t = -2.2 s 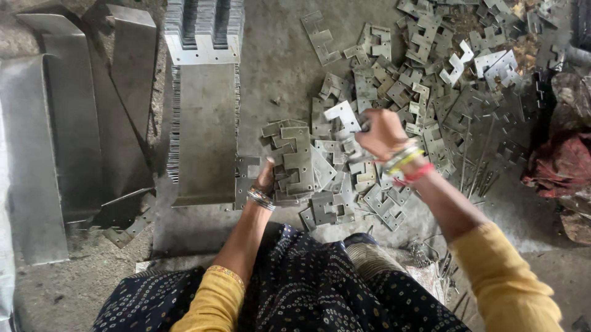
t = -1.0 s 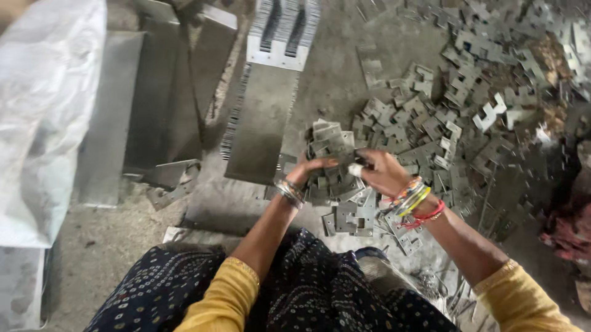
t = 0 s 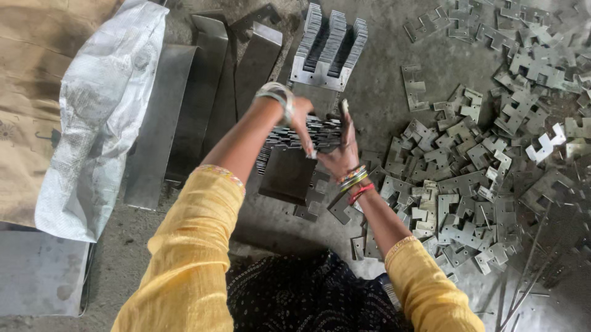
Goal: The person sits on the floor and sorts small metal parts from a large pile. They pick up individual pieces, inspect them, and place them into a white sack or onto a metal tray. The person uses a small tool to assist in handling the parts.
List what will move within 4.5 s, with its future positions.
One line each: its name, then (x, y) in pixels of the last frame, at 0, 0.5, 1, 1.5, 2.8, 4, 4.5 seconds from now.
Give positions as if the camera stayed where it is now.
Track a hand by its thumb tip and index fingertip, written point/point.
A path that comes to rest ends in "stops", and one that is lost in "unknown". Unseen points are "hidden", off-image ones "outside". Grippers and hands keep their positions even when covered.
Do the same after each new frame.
stack of notched metal hinge plates: (301, 135) (296, 128) (294, 125) (320, 87) stops
left hand: (305, 150)/(302, 116) (241, 90)/(273, 85) (256, 93)/(259, 86) (322, 153)/(316, 137) (332, 212)/(356, 202) (375, 196)/(369, 187) (373, 194)/(366, 190)
right hand: (311, 152)/(347, 104) (302, 151)/(334, 105) (298, 149)/(310, 108) (347, 118)/(353, 83) (411, 230)/(417, 219) (389, 239)/(408, 229) (408, 231)/(418, 223)

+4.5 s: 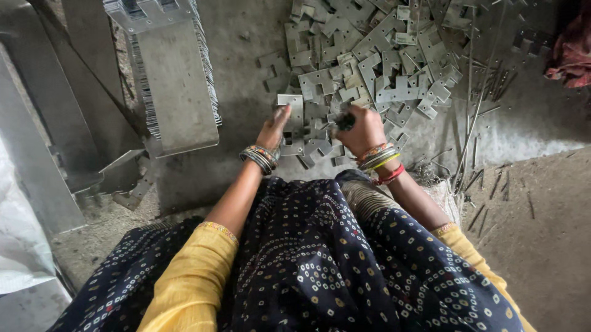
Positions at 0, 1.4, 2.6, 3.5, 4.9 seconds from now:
stack of notched metal hinge plates: (291, 124) (298, 129) (299, 132) (291, 133) (267, 132)
left hand: (287, 110)/(286, 108) (288, 109)/(303, 112) (281, 106)/(300, 113) (263, 111)/(271, 102) (238, 116)/(257, 116)
right hand: (334, 132)/(342, 118) (389, 110)/(390, 86) (361, 117)/(357, 103) (333, 117)/(352, 101) (319, 108)/(319, 81)

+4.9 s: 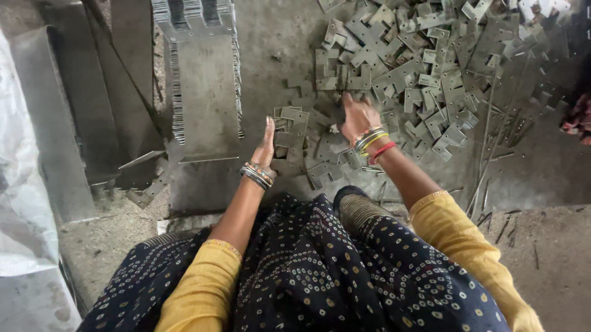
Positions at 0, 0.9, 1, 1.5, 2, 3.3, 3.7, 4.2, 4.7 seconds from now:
stack of notched metal hinge plates: (290, 140) (282, 138) (284, 137) (290, 137) (292, 132) (302, 143) (301, 138) (307, 148) (293, 146)
left hand: (265, 122)/(282, 124) (264, 125)/(269, 118) (264, 125)/(269, 119) (266, 127)/(277, 120) (280, 120)/(296, 122) (302, 134)/(310, 132) (289, 120)/(302, 121) (301, 142)/(310, 143) (279, 131)/(291, 132)
right hand: (343, 123)/(346, 97) (321, 131)/(308, 118) (318, 128)/(305, 119) (347, 117)/(333, 94) (354, 113)/(351, 96) (377, 101)/(386, 76) (352, 142)/(347, 135) (349, 132)/(342, 114) (344, 124)/(349, 106)

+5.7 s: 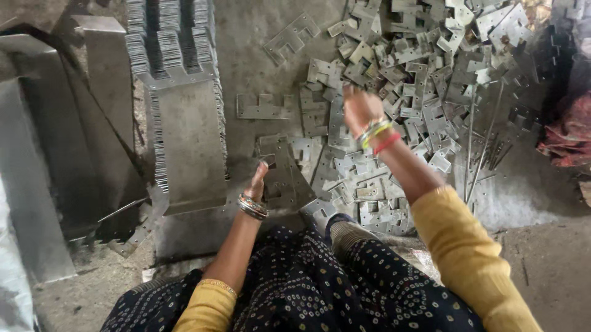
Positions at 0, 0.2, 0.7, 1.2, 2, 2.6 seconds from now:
stack of notched metal hinge plates: (280, 173) (288, 174) (289, 181) (296, 177) (309, 173) (299, 173)
left hand: (264, 161)/(278, 162) (270, 163)/(283, 161) (261, 159)/(266, 155) (269, 158)/(263, 150) (293, 158)/(303, 158) (281, 161)/(297, 162)
right hand: (350, 102)/(350, 87) (345, 140)/(340, 116) (408, 91)/(416, 84) (458, 106)/(458, 96) (373, 160)/(367, 142) (358, 159)/(354, 146)

